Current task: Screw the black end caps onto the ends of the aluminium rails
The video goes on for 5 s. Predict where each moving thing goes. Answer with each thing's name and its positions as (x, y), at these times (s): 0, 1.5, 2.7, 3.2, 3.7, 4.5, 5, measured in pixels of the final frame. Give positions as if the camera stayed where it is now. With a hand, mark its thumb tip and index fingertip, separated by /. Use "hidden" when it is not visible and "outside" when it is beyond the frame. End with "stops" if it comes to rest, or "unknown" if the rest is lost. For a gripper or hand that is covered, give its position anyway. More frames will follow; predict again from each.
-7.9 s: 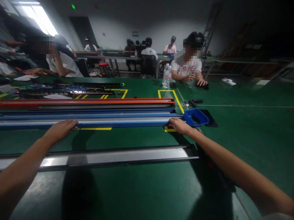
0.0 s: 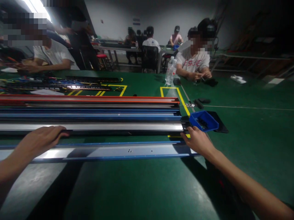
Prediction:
black aluminium rail: (94, 128) (83, 131) stops
blue aluminium rail: (96, 152) (93, 152) (89, 163) (87, 165) (86, 168) (96, 171) (97, 170)
right hand: (183, 133)/(186, 132) (189, 120)/(191, 116) (201, 118)/(201, 115) (211, 119)/(208, 115) (204, 122)/(202, 119) (209, 120)/(206, 114) (207, 118)/(206, 112)

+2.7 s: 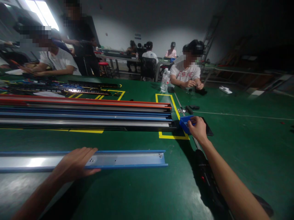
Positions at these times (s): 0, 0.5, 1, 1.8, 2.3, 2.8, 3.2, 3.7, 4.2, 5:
blue aluminium rail: (83, 161) (81, 163) (80, 165) (91, 166) (92, 165) (89, 165) (79, 166) (68, 167) (67, 167) (71, 166)
black end cap: hidden hidden hidden hidden hidden (195, 121) (176, 130) (149, 159) (148, 161) (144, 162)
right hand: (189, 121)/(189, 119) (198, 123)/(195, 120) (192, 125)/(191, 123) (196, 123)/(194, 118) (195, 122)/(194, 117) (191, 120)/(195, 118) (178, 134)/(175, 128) (158, 159)/(153, 154) (154, 164)/(150, 161) (150, 167)/(146, 162)

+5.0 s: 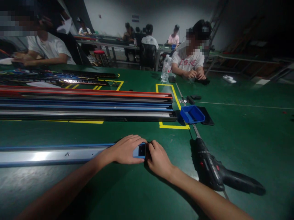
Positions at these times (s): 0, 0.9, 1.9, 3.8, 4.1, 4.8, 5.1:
blue aluminium rail: (73, 155) (88, 154) (75, 156) (59, 156) stops
black cordless drill: (214, 169) (214, 169) (214, 169) (212, 170) (211, 168) (208, 165) (187, 147)
black end cap: (145, 150) (143, 151) (137, 152) stops
left hand: (143, 160)/(146, 144) (142, 158)/(144, 145) (136, 160)/(137, 148) (162, 145)/(163, 143) (162, 141)/(161, 143) (131, 138)/(132, 141) (131, 134)/(132, 138)
right hand: (150, 155)/(146, 151) (189, 127)/(186, 121) (190, 122)/(192, 119) (220, 177)/(212, 164) unknown

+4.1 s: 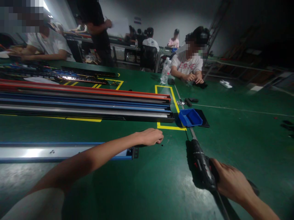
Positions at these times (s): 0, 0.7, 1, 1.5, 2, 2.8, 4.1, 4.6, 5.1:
blue aluminium rail: (67, 152) (67, 152) (67, 152) (67, 152) (67, 152) (67, 152) (70, 152) (71, 148) (69, 149)
black cordless drill: (205, 168) (202, 164) (183, 147) (180, 150) (181, 149) (181, 150) (183, 146) (187, 147) (187, 147)
small black screw: hidden hidden hidden (136, 138) (137, 138) (137, 140) (143, 124) (145, 132) (140, 140)
left hand: (159, 141)/(158, 143) (129, 136)/(129, 139) (129, 132)/(130, 137) (135, 134)/(135, 139) (136, 135)/(136, 140) (136, 136)/(135, 141) (134, 159)/(139, 144) (132, 156)/(137, 139) (131, 157)/(137, 139)

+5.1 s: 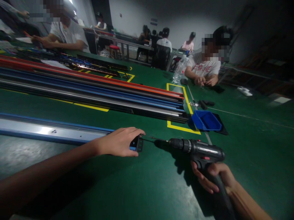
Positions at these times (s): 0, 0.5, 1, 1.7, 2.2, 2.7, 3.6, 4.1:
blue aluminium rail: (71, 134) (73, 134) (75, 134) (75, 134) (72, 134) (73, 135) (75, 134) (81, 132)
black cordless drill: (205, 153) (203, 157) (198, 160) (198, 160) (198, 161) (197, 160) (196, 161) (200, 156)
black end cap: (138, 144) (139, 143) (139, 144) (139, 144) (138, 145) (138, 145) (138, 146) (145, 143)
small black screw: (147, 137) (143, 145) (142, 149) (142, 150) (141, 150) (141, 151) hidden hidden
left hand: (137, 154)/(145, 135) (135, 152)/(144, 137) (136, 151)/(144, 138) (136, 152)/(144, 140) (136, 152)/(143, 141) (137, 152)/(143, 141) (133, 153)/(140, 143) (142, 150)/(147, 141)
right hand: (210, 173)/(195, 167) (209, 177)/(194, 173) (204, 181)/(188, 177) (203, 182)/(187, 178) (203, 183)/(187, 178) (202, 183)/(186, 178) (201, 183)/(186, 178) (205, 176)/(191, 173)

